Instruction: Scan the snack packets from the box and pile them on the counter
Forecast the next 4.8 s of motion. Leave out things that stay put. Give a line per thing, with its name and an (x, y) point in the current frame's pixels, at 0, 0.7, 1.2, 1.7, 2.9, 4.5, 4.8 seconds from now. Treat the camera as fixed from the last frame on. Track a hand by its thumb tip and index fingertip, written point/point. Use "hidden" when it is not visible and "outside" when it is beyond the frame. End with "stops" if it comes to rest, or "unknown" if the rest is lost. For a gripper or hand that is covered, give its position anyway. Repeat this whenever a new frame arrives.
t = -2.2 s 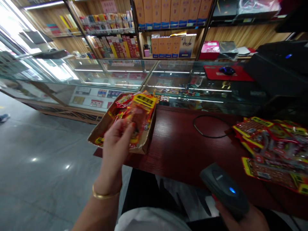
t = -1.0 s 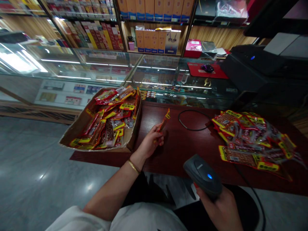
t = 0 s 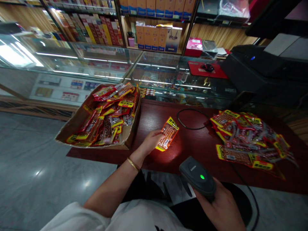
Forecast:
handheld barcode scanner: (197, 176) (208, 179) (192, 172) (198, 176) (195, 170) (192, 160) (192, 159)
yellow-edged snack packet: (167, 134) (205, 124) (205, 127) stops
small red snack packet: hidden hidden hidden (99, 112) (157, 130) (204, 123) (204, 123)
left hand: (167, 136)/(170, 137) (207, 132)/(210, 125) (93, 123)/(93, 120) (97, 119)/(98, 114) (160, 129)/(163, 126) unknown
right hand: (197, 187)/(193, 179) (205, 191)/(203, 183) (187, 183)/(189, 178) (194, 185)/(193, 181) (191, 181)/(190, 177) (187, 169)/(186, 171) (186, 170)/(185, 172)

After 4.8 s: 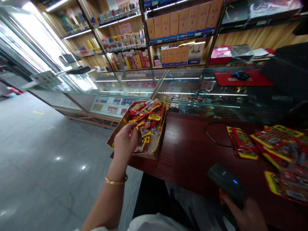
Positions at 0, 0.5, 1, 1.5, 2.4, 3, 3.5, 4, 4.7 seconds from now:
handheld barcode scanner: (228, 182) (227, 182) (224, 179) (229, 174) (219, 176) (218, 178) (227, 183) (223, 182) (228, 187)
yellow-edged snack packet: hidden (132, 138) (119, 119) (194, 127) (199, 143) (198, 144) (197, 137) (244, 130) (239, 130)
left hand: (138, 130)/(140, 126) (134, 133)/(125, 132) (138, 125)/(132, 122) (197, 133)/(196, 126) (198, 142)/(202, 142) (195, 141)/(198, 143) (199, 137)/(201, 134) (241, 138)/(246, 131) (133, 140)/(129, 131)
right hand: (221, 194)/(220, 196) (220, 193)/(219, 197) (220, 189)/(219, 193) (221, 182)/(218, 183) (217, 186)/(215, 183) (216, 187)/(213, 183) (221, 192)/(217, 185) (221, 192)/(219, 188) (224, 193)/(224, 185)

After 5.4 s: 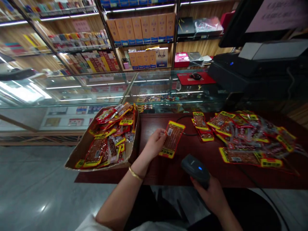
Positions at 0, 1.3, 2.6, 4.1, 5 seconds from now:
handheld barcode scanner: (195, 169) (196, 161) (199, 162) (200, 164) (195, 168)
yellow-edged snack packet: (172, 139) (169, 141) (202, 120) stops
left hand: (167, 134)/(168, 135) (169, 144)/(173, 129) (201, 120)/(202, 113) (172, 138)/(174, 132) (166, 137)/(171, 131)
right hand: (192, 178)/(190, 174) (191, 170)/(191, 168) (196, 170)/(197, 174) (195, 173)/(197, 178) (193, 178)/(192, 175)

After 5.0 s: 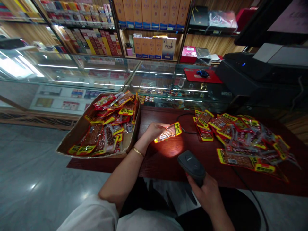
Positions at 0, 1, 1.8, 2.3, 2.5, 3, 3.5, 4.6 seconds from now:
handheld barcode scanner: (192, 166) (194, 163) (197, 166) (197, 166) (196, 167) (195, 165) (194, 164) (204, 166)
yellow-edged snack packet: (168, 133) (178, 127) (204, 119) stops
small clear snack packet: hidden hidden hidden hidden (107, 132) (168, 133) (172, 136) (172, 137)
left hand: (166, 132)/(172, 127) (179, 124)/(178, 119) (107, 128)/(109, 125) (112, 142)/(110, 133) (107, 139)/(107, 130) (171, 137)/(177, 129) (173, 143)/(178, 137) (171, 148)/(178, 137)
right hand: (189, 175)/(188, 172) (191, 170)/(188, 172) (190, 178)/(189, 177) (190, 178)/(190, 177) (190, 177)/(189, 177) (190, 174)/(191, 178) (190, 171)/(189, 171) (196, 174)/(195, 174)

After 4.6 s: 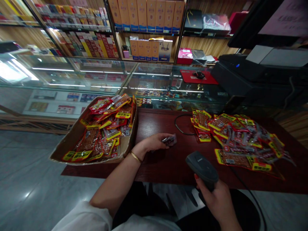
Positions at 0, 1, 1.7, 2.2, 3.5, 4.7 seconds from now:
handheld barcode scanner: (202, 168) (192, 164) (195, 164) (197, 165) (195, 165) (199, 165)
small clear snack packet: (169, 140) (190, 113) hidden hidden hidden hidden
yellow-edged snack packet: hidden hidden hidden (90, 143) (152, 145) (161, 139)
left hand: (168, 150)/(175, 139) (187, 123)/(186, 113) (88, 146)/(87, 144) (93, 146)/(88, 145) (151, 153)/(154, 137) (156, 147)/(165, 133)
right hand: (194, 177)/(194, 176) (191, 171)/(189, 170) (192, 174)/(193, 177) (192, 176)/(192, 176) stops

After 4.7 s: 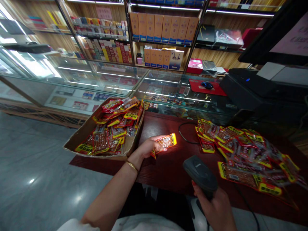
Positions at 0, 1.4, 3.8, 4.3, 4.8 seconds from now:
handheld barcode scanner: (200, 175) (194, 171) hidden (197, 183) (204, 182)
yellow-edged snack packet: (164, 143) (165, 143) (224, 134) stops
left hand: (158, 150)/(169, 138) (159, 151)/(170, 139) (102, 149)/(102, 143) (105, 145)/(101, 145) unknown
right hand: (194, 184)/(193, 184) (190, 180)/(189, 175) unknown

